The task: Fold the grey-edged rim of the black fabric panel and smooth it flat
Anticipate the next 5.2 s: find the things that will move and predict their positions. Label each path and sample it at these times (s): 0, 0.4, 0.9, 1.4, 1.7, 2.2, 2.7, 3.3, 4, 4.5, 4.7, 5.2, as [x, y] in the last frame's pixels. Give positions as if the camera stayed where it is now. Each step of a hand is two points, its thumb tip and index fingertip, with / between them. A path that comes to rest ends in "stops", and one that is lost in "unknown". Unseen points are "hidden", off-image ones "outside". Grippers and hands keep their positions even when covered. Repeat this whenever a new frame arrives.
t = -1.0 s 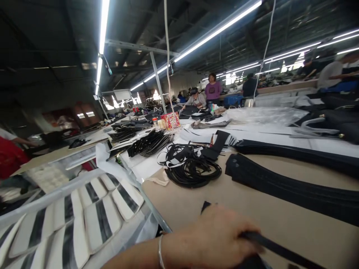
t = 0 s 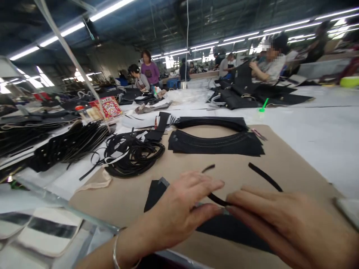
thin black strip: [227, 204] [232, 209] [221, 216] [217, 212] [216, 212] [215, 212] [216, 212] [222, 213] [226, 213] [225, 213] [226, 214] [223, 214]
left hand: [216, 204]/[224, 188] [225, 203]/[226, 215] [207, 210]/[209, 213] [205, 206]/[206, 209] [204, 206]/[207, 210] [204, 206]/[206, 209] [203, 208]/[204, 206] [216, 222]/[226, 217] [218, 222]/[228, 217] [226, 223]/[239, 217] [225, 222]/[239, 217] [232, 220]/[247, 215]
right hand: [243, 208]/[231, 211] [239, 211]/[241, 228] [236, 215]/[241, 228] [230, 209]/[233, 220] [229, 208]/[232, 219] [229, 209]/[232, 219] [227, 210]/[231, 215] [231, 210]/[232, 202] [254, 211]/[259, 217] [254, 211]/[259, 215] [258, 215]/[264, 215] [279, 213]/[276, 210]

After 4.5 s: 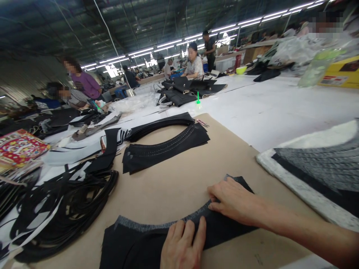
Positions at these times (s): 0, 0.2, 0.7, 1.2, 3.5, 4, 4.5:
thin black strip: [191, 221] [192, 221] [189, 223] [188, 224] [184, 226] [184, 225] [180, 227]
left hand: [194, 233]/[203, 217] [193, 231]/[203, 217] [199, 225]/[208, 210] [200, 221]/[213, 207] [134, 237]/[137, 229] [133, 234]/[138, 228] [133, 234]/[134, 226]
right hand: [213, 203]/[217, 204] [216, 204]/[220, 201] [229, 192]/[227, 191] [230, 192]/[229, 192] unknown

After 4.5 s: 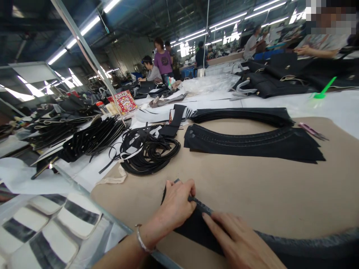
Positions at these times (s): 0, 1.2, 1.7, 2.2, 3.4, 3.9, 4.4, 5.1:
black fabric panel with grey edge: [258, 254] [258, 254] [258, 254] [258, 254] [258, 254] [258, 254] [246, 246] [267, 254]
thin black strip: [252, 239] [243, 231] [246, 233] [246, 233] hidden [211, 209] [219, 215] [233, 225]
left hand: [192, 203]/[195, 197] [179, 189]/[180, 184] [177, 195]/[188, 191] [171, 196]/[182, 192] [170, 195]/[176, 193] [174, 195]/[180, 191] [176, 197]/[183, 191] [198, 201]/[195, 206]

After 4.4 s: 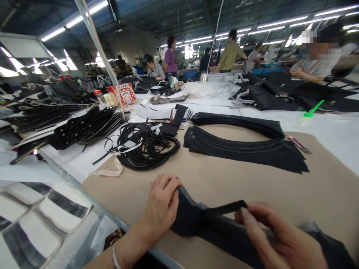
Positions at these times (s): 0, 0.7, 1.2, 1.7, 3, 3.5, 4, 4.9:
black fabric panel with grey edge: [238, 243] [257, 250] stops
thin black strip: [217, 214] [229, 223] [238, 228] [241, 232] [236, 229] [215, 217] [215, 217] hidden
left hand: [176, 194]/[184, 188] [199, 198]/[195, 203] [196, 196]/[188, 202] [187, 196]/[196, 196] [182, 193]/[189, 194] [178, 201]/[189, 193] [175, 196]/[185, 190] [177, 188]/[182, 186]

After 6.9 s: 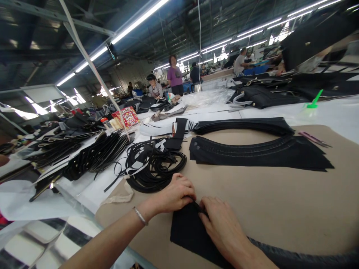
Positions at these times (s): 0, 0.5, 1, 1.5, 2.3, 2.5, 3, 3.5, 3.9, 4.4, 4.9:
black fabric panel with grey edge: [266, 259] [263, 258] [220, 246] [217, 246] [217, 246] [217, 246] [232, 249] [265, 265] [270, 264] [261, 258] [260, 257]
left hand: [192, 200]/[194, 203] [189, 210]/[195, 208] [189, 220]/[196, 209] [189, 221]/[195, 210] [190, 222]/[195, 210] [190, 222]/[195, 211] [189, 220]/[196, 209] [187, 204]/[199, 196] [190, 202]/[194, 204] [189, 201]/[195, 203] [181, 200]/[194, 203]
right hand: [204, 213]/[201, 211] [204, 212]/[201, 212] [198, 200]/[197, 205] [197, 197]/[199, 205] [196, 194]/[198, 197] [197, 191]/[198, 195] [198, 194]/[199, 196] [201, 211]/[199, 201] [202, 211]/[199, 208] [204, 213]/[193, 210] [206, 219]/[194, 208]

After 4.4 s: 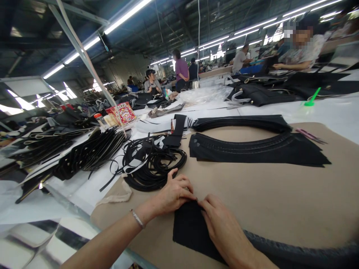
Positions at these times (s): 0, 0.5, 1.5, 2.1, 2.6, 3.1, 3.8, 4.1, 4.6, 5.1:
black fabric panel with grey edge: [269, 256] [269, 256] [242, 242] [260, 260] outside outside outside outside outside outside
left hand: [192, 199]/[197, 201] [183, 199]/[197, 201] [183, 214]/[193, 202] [176, 211]/[192, 205] [200, 208]/[211, 210] [201, 216]/[215, 218] [200, 226]/[221, 224] [224, 239]/[239, 229] [231, 247]/[250, 237] [264, 254]/[283, 250]
right hand: [207, 211]/[196, 208] [209, 217]/[196, 206] [205, 212]/[190, 198] [203, 214]/[191, 190] [216, 218]/[209, 213] [223, 224]/[216, 225] [247, 237]/[241, 246] [251, 242]/[242, 247] [289, 254]/outside [297, 266]/[290, 257]

